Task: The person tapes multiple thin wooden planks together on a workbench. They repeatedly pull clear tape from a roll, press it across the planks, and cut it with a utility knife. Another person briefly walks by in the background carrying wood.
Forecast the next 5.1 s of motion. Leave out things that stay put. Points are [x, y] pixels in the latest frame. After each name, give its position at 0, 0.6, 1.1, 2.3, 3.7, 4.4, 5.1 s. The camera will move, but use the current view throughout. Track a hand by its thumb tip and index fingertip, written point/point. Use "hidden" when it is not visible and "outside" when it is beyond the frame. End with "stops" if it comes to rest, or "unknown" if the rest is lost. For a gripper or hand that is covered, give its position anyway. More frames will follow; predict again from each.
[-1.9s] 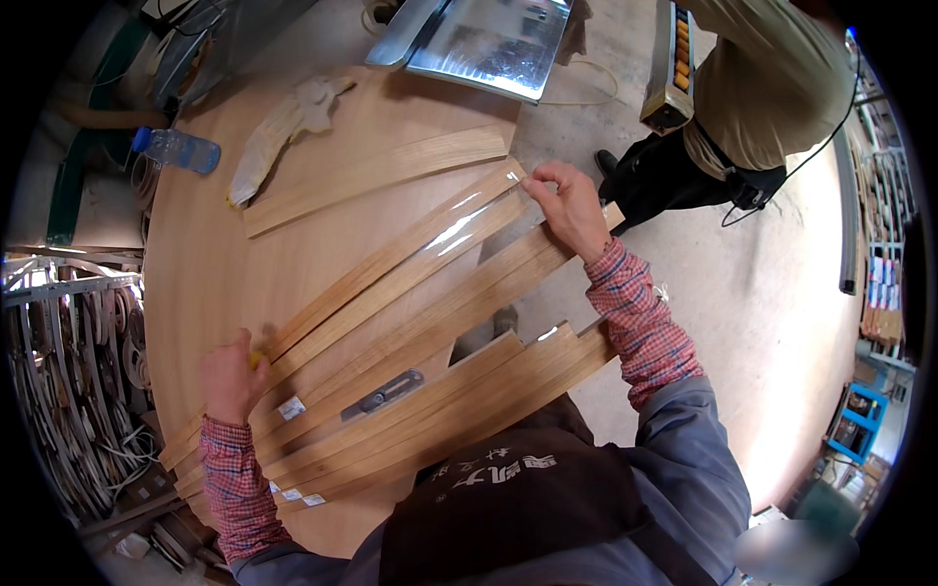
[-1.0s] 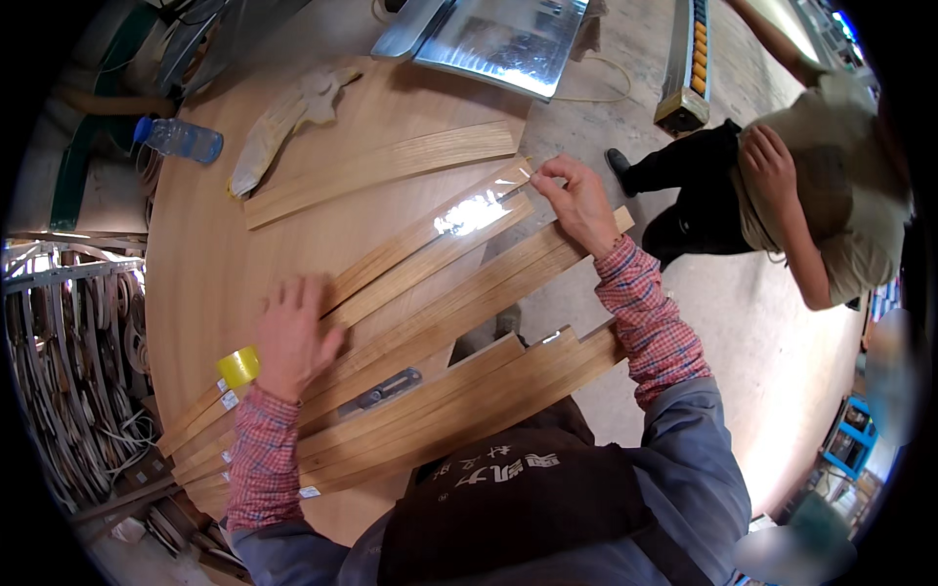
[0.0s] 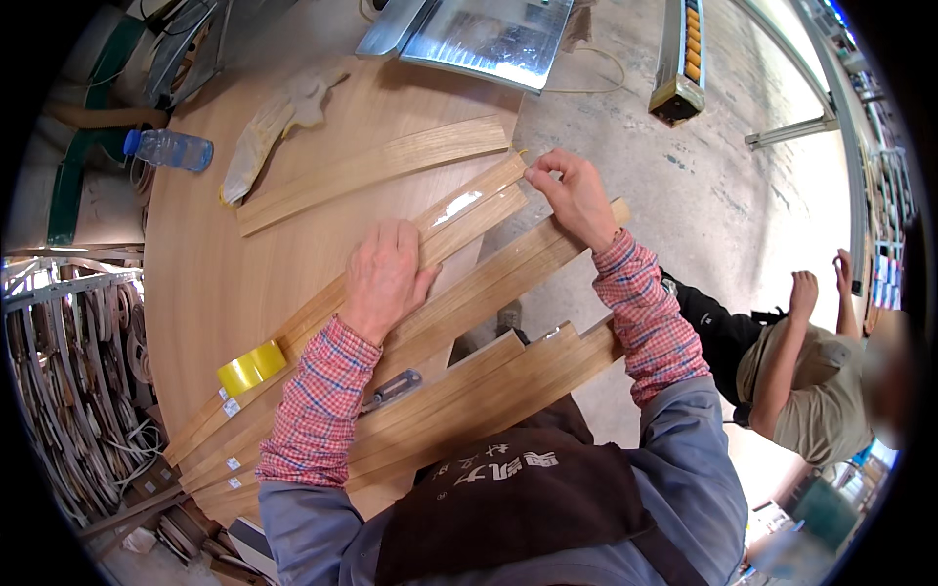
taped set of long wooden planks: [349, 294] [346, 297] [346, 297] [344, 302] [345, 296] [340, 307] [286, 350]
left hand: [430, 269]/[410, 241] [431, 271]/[405, 236] [431, 271]/[407, 237] [434, 266]/[445, 219] [348, 316]/[330, 291] [350, 306]/[336, 288] [295, 323]/[281, 313]
right hand: [530, 175]/[537, 175] [530, 162]/[531, 161] [537, 167]/[543, 170] [517, 198]/[531, 160] [442, 279]/[451, 220] [387, 319]/[378, 268] [327, 372]/[308, 328]

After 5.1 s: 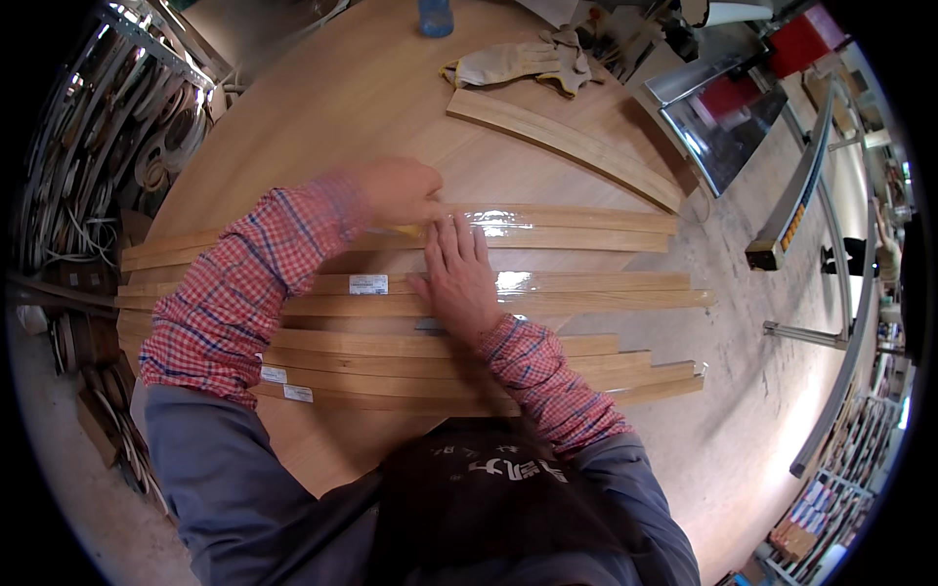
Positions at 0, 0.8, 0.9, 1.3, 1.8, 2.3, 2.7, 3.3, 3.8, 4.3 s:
yellowish roll of clear tape: [399, 229] [354, 228] [349, 229] [349, 232] [350, 228] [350, 229] [351, 228] [349, 234] [372, 218] [377, 213]
left hand: [435, 213]/[415, 197] [399, 222]/[387, 223] [395, 223]/[389, 229] [390, 230]/[386, 237] [383, 228]/[380, 231] [388, 229]/[385, 232] [390, 229]/[386, 234] [396, 229]/[396, 228] [401, 215]/[382, 200] [395, 207]/[388, 190]
right hand: [413, 278]/[433, 227] [397, 280]/[411, 223] [406, 278]/[420, 225] [507, 225]/[519, 191] [583, 178]/[605, 156] [590, 163]/[608, 155] [594, 159]/[608, 157] [577, 194]/[583, 179] [526, 228]/[527, 208] [535, 340]/[536, 330]

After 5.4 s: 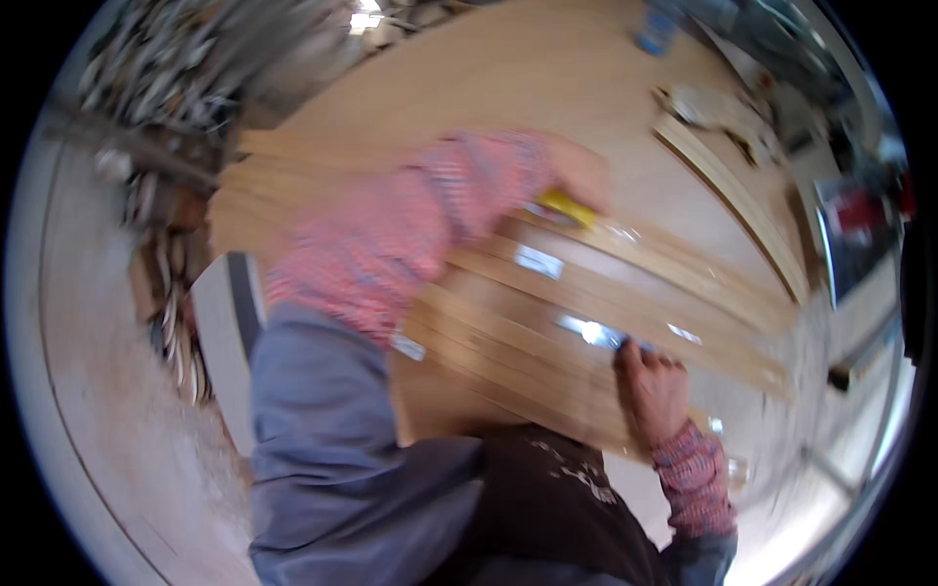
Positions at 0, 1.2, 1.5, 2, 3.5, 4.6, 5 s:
yellowish roll of clear tape: [564, 207] [545, 198] [543, 198] [530, 200] [540, 212] [546, 144] [533, 102]
silver utility knife: [598, 334] [596, 349] [623, 288] [644, 253] [654, 183] stops
left hand: [605, 220]/[580, 208] [577, 211]/[568, 218] [579, 212]/[571, 219] [565, 196]/[566, 202] [558, 200]/[568, 204] [539, 153]/[559, 119] [539, 156]/[555, 116]
right hand: [626, 368]/[632, 359] [604, 356]/[610, 349] [621, 309]/[622, 306] [641, 266]/[638, 270] [713, 272]/[723, 245] [683, 321]/[678, 314] [715, 388]/[728, 376]

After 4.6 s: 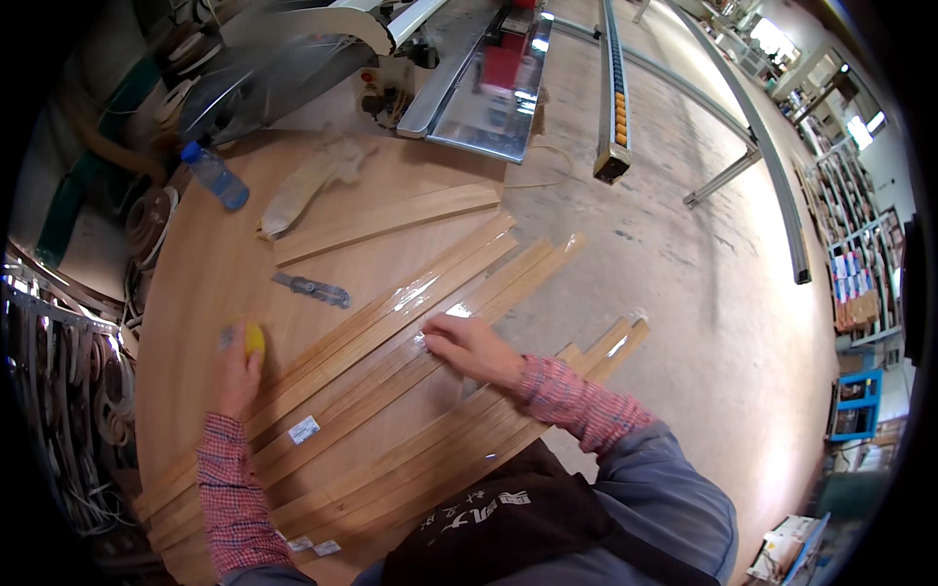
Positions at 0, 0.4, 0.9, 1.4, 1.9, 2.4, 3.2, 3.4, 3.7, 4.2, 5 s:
yellowish roll of clear tape: [246, 344] [208, 337] [213, 349] stops
taped set of long wooden planks: [330, 356] [330, 356] [322, 363] [306, 361] [312, 369] [316, 366] [302, 369] stops
taped set of long wooden planks: [352, 398] [352, 398] [352, 398] [352, 398] [352, 398] [352, 398] [356, 419] [360, 428] [372, 436] [367, 437] [373, 432]
left hand: [254, 351]/[240, 316] [251, 356]/[230, 324] [311, 400]/[290, 361] [285, 368]/[279, 373] [298, 379]/[279, 356] [335, 381]/[312, 349] [310, 465]/[283, 432] [299, 467]/[281, 445] [309, 475]/[291, 456] [293, 478]/[279, 456] [295, 476]/[281, 467]
right hand: [427, 340]/[425, 336] [518, 331]/[519, 310] [475, 276]/[456, 236] [474, 240]/[485, 232] [469, 234]/[479, 225] [479, 238]/[475, 216] [497, 329]/[463, 301] [503, 310]/[496, 291] [519, 356]/[502, 327] [534, 342]/[515, 322] [514, 335]/[510, 319]

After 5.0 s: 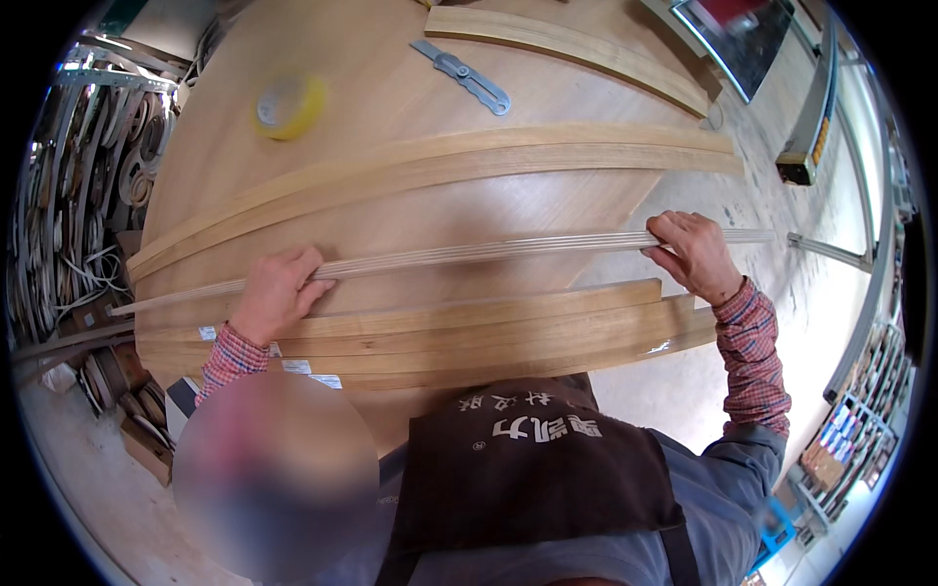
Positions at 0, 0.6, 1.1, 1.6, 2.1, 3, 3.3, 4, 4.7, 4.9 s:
taped set of long wooden planks: [418, 258] [394, 195] stops
taped set of shorter wooden planks: [410, 327] [410, 327] [377, 328] [361, 327] [423, 336] [367, 298] [366, 324] [420, 326] [396, 258] [385, 249]
taped set of long wooden planks: [422, 366] [422, 366] [387, 373] [383, 386] [438, 358] [386, 388] [390, 395] [436, 396] [408, 310] [395, 300]
left hand: [326, 286]/[313, 271] [344, 359]/[326, 310] [404, 379]/[363, 332] [391, 376]/[374, 357] [366, 381]/[363, 361] [383, 386]/[379, 376] [386, 386]/[379, 372] [372, 364]/[341, 326] [376, 272]/[340, 235] [386, 264]/[352, 225]
right hand: [648, 252]/[657, 235] [611, 366]/[618, 311] [623, 321]/[614, 292] [624, 353]/[612, 330] [622, 342]/[625, 310] [631, 289]/[636, 288] [614, 391]/[611, 344] [607, 390]/[626, 346] [579, 304]/[599, 250] [510, 311]/[515, 247]

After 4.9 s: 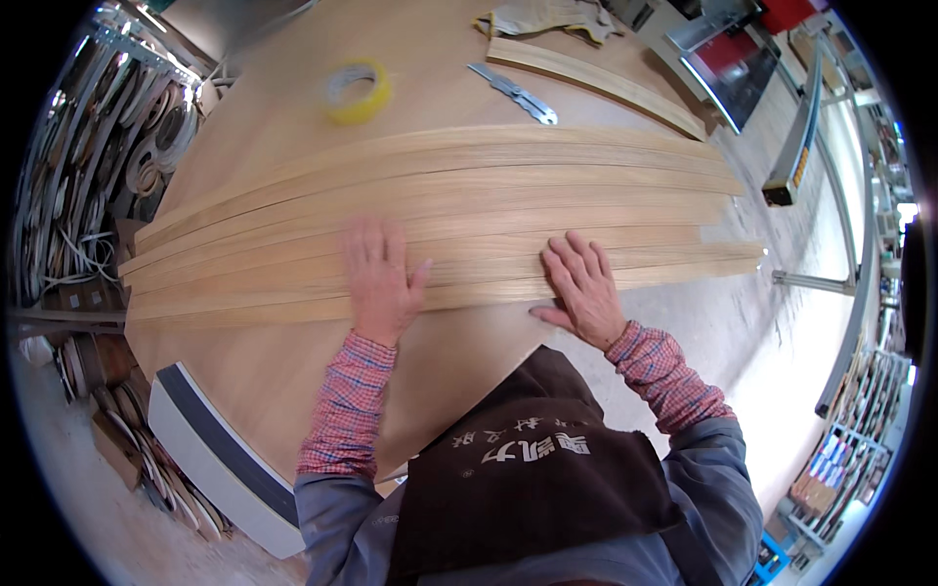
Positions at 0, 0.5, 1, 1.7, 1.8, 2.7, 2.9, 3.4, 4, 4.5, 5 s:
yellowish roll of clear tape: [358, 92] [358, 92] [358, 92] [373, 137] [376, 155] [231, 195] [259, 176] [250, 147] stops
taped set of long wooden planks: [425, 151] [425, 151] [425, 151] [425, 151] [425, 151] [425, 151] [425, 151] [425, 151] [387, 173] [395, 169] [405, 164]
taped set of shorter wooden planks: [435, 237] [396, 270] stops
taped set of long wooden planks: [443, 284] [397, 313] stops
left hand: [424, 261]/[398, 218] [333, 179]/[315, 159] [370, 188]/[346, 171] [376, 192]/[371, 174] [383, 216]/[378, 197] [232, 220]/[249, 208] [256, 208]/[265, 197] [292, 205]/[304, 175] [338, 208]/[349, 161] [355, 199]/[357, 156] [384, 192]/[380, 153]
right hand: [537, 313]/[547, 252] [543, 307]/[550, 247] [580, 307]/[589, 251] [444, 158]/[456, 119] [429, 172]/[432, 146] [543, 148]/[545, 149] [530, 153]/[537, 154] [529, 151]/[535, 153] stops

